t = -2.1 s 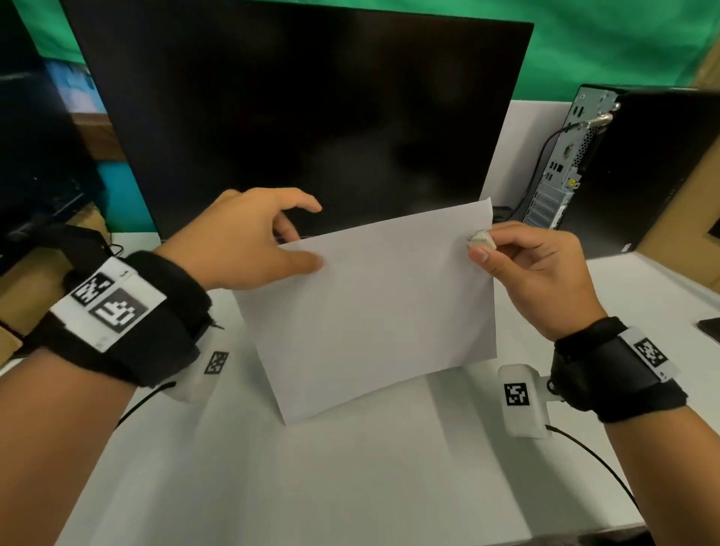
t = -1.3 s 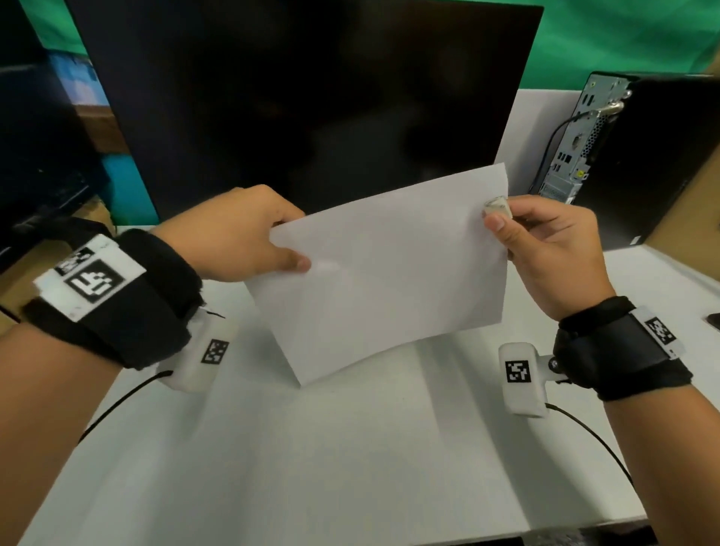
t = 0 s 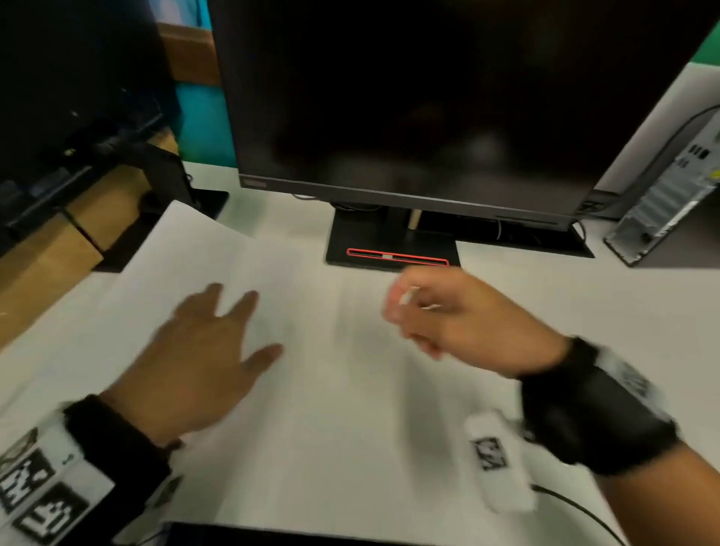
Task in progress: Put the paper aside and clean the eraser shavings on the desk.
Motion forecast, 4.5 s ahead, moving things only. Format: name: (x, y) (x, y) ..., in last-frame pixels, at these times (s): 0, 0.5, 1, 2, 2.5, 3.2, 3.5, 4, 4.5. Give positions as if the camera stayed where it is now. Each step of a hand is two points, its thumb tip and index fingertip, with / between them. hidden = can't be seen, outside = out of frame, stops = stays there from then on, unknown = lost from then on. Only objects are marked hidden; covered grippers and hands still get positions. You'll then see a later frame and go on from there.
white sheet of paper: (163, 315) (257, 274) stops
small white eraser: (407, 296) (214, 328) stops

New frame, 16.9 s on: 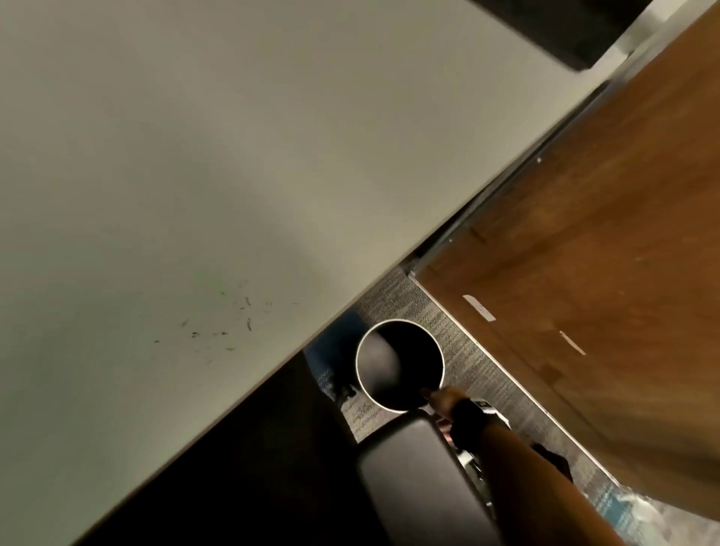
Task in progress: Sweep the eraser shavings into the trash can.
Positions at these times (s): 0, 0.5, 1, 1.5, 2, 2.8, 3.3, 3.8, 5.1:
round black trash can with metal rim: (399, 365) (395, 347) (412, 334) (420, 370) (443, 366) (425, 371) (426, 364) (418, 378) (427, 371)
right hand: (418, 391)/(425, 407) (418, 377)/(424, 382) (482, 320)/(485, 318) (493, 326)/(511, 350) (488, 328)/(488, 349) (488, 326)/(484, 346) (487, 328)/(477, 351) (489, 334)/(482, 361) (485, 329)/(472, 343)

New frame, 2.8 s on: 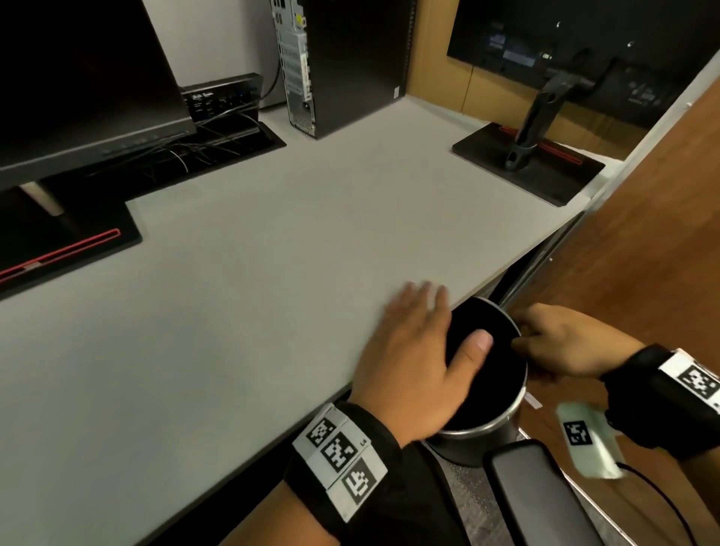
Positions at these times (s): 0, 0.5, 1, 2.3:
left hand: (476, 334)/(435, 282) (502, 365)/(457, 307) (483, 345)/(424, 294) (477, 341)/(462, 298)

